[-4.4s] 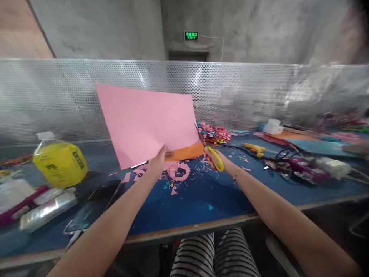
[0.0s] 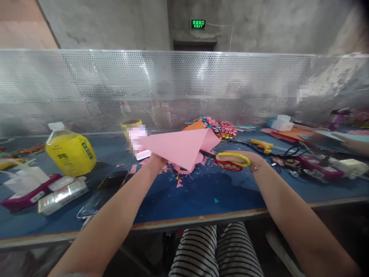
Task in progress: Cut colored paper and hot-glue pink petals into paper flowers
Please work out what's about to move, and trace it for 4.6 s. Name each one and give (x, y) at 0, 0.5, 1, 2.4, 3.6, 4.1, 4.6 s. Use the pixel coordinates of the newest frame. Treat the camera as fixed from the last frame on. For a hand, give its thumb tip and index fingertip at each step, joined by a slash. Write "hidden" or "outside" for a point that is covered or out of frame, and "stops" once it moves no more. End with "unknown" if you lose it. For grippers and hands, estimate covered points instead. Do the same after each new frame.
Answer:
large pink paper sheet: (179, 147) (182, 135) (173, 113) (200, 123) (206, 127) (227, 124) (229, 122)
yellow and red scissors: (227, 159) (229, 158) (224, 157) (224, 164) (222, 169) (223, 162) (224, 160)
left hand: (171, 139)/(173, 139) (180, 145)/(177, 138) (174, 139)/(172, 133) (181, 142)/(182, 142) (187, 145)/(188, 144) (204, 138)/(202, 139) (210, 134)/(207, 137)
right hand: (215, 159)/(224, 168) (218, 157)/(226, 165) (213, 152)/(220, 163) (215, 168)/(224, 170) (212, 177)/(211, 173) (215, 167)/(214, 166) unknown

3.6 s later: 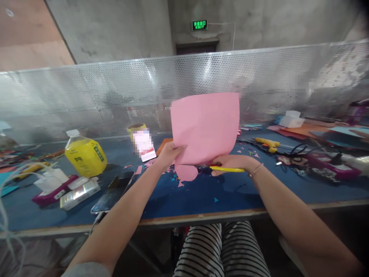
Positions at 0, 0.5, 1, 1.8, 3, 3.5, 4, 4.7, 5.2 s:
large pink paper sheet: (205, 128) (225, 124) (228, 122) (233, 115) (238, 115) (234, 112) (197, 110) (187, 116) (176, 99)
yellow and red scissors: (222, 168) (224, 161) (225, 160) (226, 157) (226, 158) (226, 156) (238, 139) (237, 146) (233, 150)
left hand: (187, 146)/(188, 145) (203, 138)/(202, 140) (209, 134)/(207, 137) (211, 134)/(212, 129) (212, 134)/(216, 128) (199, 127)/(201, 126) (184, 121)/(182, 118) (186, 130)/(185, 127) (178, 122)/(177, 120)
right hand: (212, 176)/(212, 173) (214, 167)/(215, 166) unknown

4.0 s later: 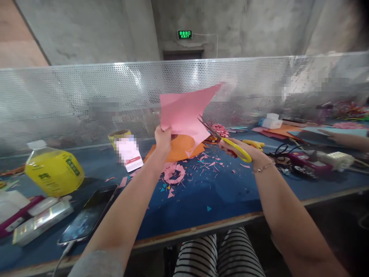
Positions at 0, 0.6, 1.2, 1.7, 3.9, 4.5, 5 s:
large pink paper sheet: (186, 115) (176, 122) (163, 104) (160, 101) (158, 95) (161, 95) (162, 97)
yellow and red scissors: (228, 144) (227, 151) (223, 155) (215, 154) (213, 154) stops
left hand: (173, 127)/(171, 124) (176, 136)/(174, 133) (166, 128)/(166, 126) (167, 127)/(168, 124) (165, 128)/(161, 125) (166, 128)/(162, 125) (167, 128)/(166, 124)
right hand: (218, 143)/(218, 149) (218, 150)/(222, 158) (215, 156)/(221, 163) (206, 150)/(211, 160) (205, 151)/(209, 159) (201, 155)/(209, 159) (201, 153)/(208, 160)

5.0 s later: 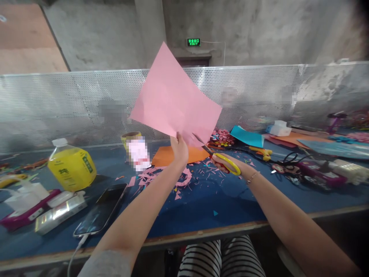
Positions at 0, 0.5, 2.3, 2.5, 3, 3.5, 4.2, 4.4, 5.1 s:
large pink paper sheet: (174, 102) (176, 101) hidden (176, 106) (167, 116) (208, 158) (239, 191) stops
yellow and red scissors: (220, 160) (218, 159) (217, 159) (216, 158) (219, 157) (218, 157) (218, 166) (217, 173) (214, 157)
small pink paper circle: hidden hidden hidden hidden (208, 137) (202, 139) (193, 142) (187, 137) (182, 149)
right hand: (209, 157)/(216, 164) (207, 157)/(214, 163) (205, 158)/(213, 164) (205, 158)/(213, 164) (211, 157)/(219, 159) (214, 160)/(220, 157) (213, 168)/(215, 165) (216, 175)/(221, 175) (204, 150)/(206, 157)

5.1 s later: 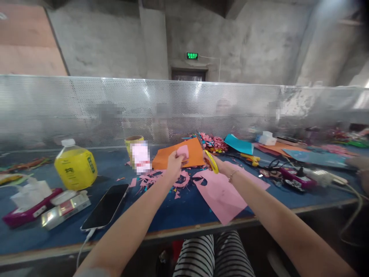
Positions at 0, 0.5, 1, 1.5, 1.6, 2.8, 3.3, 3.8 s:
yellow and red scissors: (210, 161) (201, 168) stops
left hand: (186, 155)/(184, 153) (185, 155)/(185, 157) (187, 155)/(186, 156) (187, 154)/(187, 155) (186, 154)/(186, 154) (181, 151)/(181, 153) (180, 150)/(180, 151) (183, 152)/(183, 154)
right hand: (202, 154)/(203, 160) (193, 167)/(197, 168) (195, 166)/(199, 170) (194, 166)/(198, 170) (194, 166)/(198, 170) stops

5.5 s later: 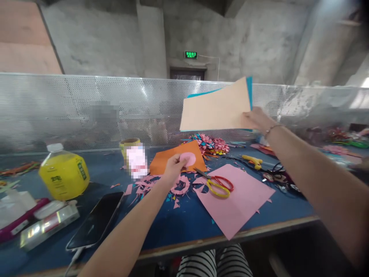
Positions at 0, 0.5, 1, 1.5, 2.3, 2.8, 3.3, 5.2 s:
yellow and red scissors: (215, 185) (215, 185) (225, 189) (243, 180) stops
small pink paper circle: (187, 159) (180, 165) (174, 170) (186, 163) (197, 161) (202, 157) (200, 159) (184, 163)
left hand: (189, 156)/(188, 157) (180, 165)/(180, 166) (174, 168)/(174, 169) (184, 163)/(182, 166) (183, 164)/(182, 167) (178, 161)/(176, 164) (178, 160)/(175, 165) (181, 164)/(178, 169)

